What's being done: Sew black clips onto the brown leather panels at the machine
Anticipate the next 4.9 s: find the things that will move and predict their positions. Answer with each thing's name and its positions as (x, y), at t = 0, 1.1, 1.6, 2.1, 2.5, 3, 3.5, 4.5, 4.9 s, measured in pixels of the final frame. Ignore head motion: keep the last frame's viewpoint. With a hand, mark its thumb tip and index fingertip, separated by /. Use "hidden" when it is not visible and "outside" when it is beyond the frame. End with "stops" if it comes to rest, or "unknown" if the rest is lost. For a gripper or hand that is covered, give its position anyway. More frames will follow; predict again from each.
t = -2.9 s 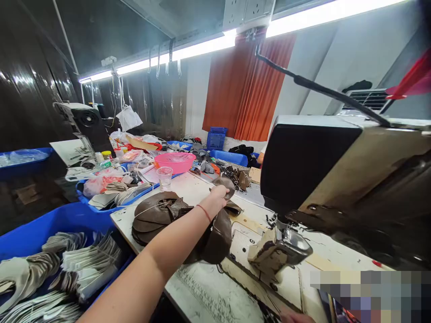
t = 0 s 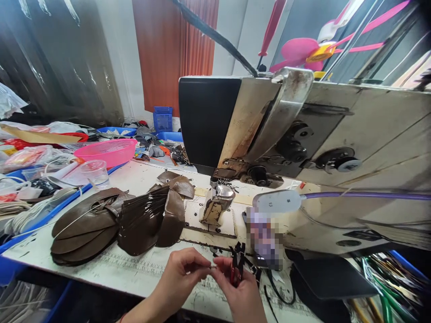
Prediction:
brown leather panel: (171, 220) (150, 228) (180, 232) (188, 261) (192, 262) (191, 261) (192, 243) (175, 229) (196, 215)
red-handled thread snips: (236, 271) (239, 250) (238, 247) (238, 244) (234, 239) (232, 238) (235, 227) (205, 245) (244, 208)
small black clip: (213, 266) (217, 245) (215, 247) (214, 249) (214, 250) (212, 250) (211, 233) (194, 219) (211, 200)
left hand: (212, 269)/(211, 270) (179, 218)/(171, 197) (182, 214)/(184, 218) (203, 249)/(197, 239) (204, 254)/(200, 240) (204, 252)/(201, 239) (205, 233)/(201, 224) (187, 218)/(189, 211) (207, 203)/(206, 197)
right hand: (212, 266)/(214, 265) (217, 242)/(224, 240) unknown

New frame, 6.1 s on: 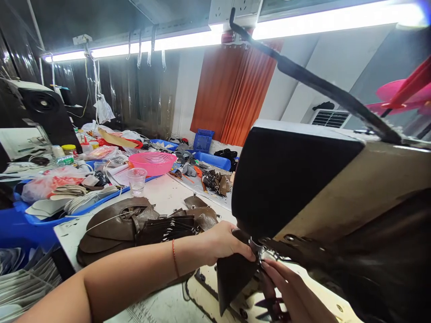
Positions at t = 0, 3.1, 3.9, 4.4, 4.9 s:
brown leather panel: (236, 271) outside outside outside outside
red-handled thread snips: (275, 310) hidden hidden outside outside
left hand: (256, 262)/(253, 247) outside outside/(190, 322) outside outside

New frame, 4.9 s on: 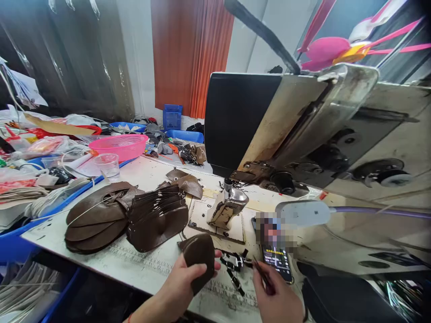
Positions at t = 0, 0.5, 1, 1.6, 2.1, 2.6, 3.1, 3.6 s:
red-handled thread snips: (263, 276) (254, 274) (247, 274) (227, 300) (237, 288) (251, 265) (247, 263) (248, 264)
small black clip: hidden (230, 268) (227, 269) (217, 282) (220, 274) (231, 262) (229, 261) (227, 260)
left hand: (212, 263)/(213, 248) (227, 267)/(220, 257) (228, 268)/(218, 252) (216, 278)/(215, 263) (219, 262)/(214, 255) (220, 258)/(216, 240) (223, 262)/(218, 241) (222, 260)/(216, 237)
right hand: (255, 270)/(253, 263) (235, 270)/(235, 269) (229, 270)/(230, 270) (232, 294)/(217, 289) (230, 284)/(227, 279) (235, 260)/(239, 276) (230, 259)/(234, 273) (230, 261)/(235, 273)

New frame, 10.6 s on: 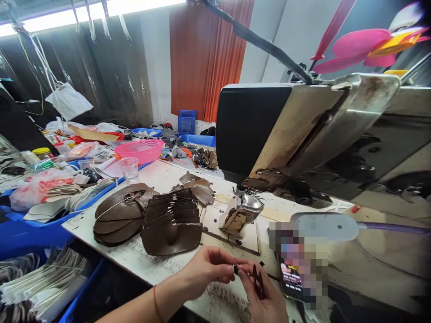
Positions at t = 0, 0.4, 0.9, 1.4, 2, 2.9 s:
brown leather panel: (172, 239) (172, 239) (172, 239) (175, 237) (210, 291) (213, 283)
red-handled thread snips: (259, 282) (260, 277) (253, 276) (256, 282) (268, 285) (265, 267)
small black clip: (236, 268) (236, 270) (229, 275) (231, 277) (239, 278) (240, 271)
left hand: (239, 272)/(237, 266) (241, 275)/(236, 268) (225, 274)/(227, 272) (182, 238)/(184, 234) (225, 256)/(226, 253) (233, 273)/(230, 262)
right hand: (241, 271)/(238, 269) (237, 272)/(237, 268) (231, 273)/(233, 278) (237, 278)/(238, 281) (244, 275)/(242, 277) (242, 265)/(242, 272)

